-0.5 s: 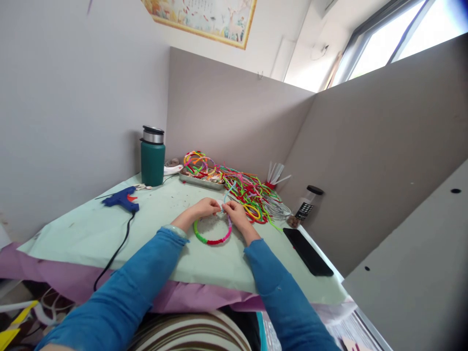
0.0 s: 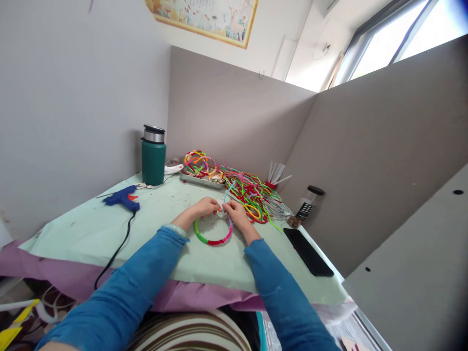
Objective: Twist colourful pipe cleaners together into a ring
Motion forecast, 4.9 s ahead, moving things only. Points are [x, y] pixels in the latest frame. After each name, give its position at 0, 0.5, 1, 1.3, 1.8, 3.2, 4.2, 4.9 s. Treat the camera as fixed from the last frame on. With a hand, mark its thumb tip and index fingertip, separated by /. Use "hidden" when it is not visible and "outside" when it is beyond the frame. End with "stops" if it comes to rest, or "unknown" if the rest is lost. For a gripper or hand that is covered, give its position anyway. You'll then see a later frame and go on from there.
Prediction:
left hand: [221, 208]/[218, 212] [221, 210]/[219, 213] [220, 210]/[220, 211] [220, 211]/[219, 214] [224, 209]/[220, 215] [223, 211]/[221, 214] [224, 210]/[221, 214] [227, 209]/[231, 206]

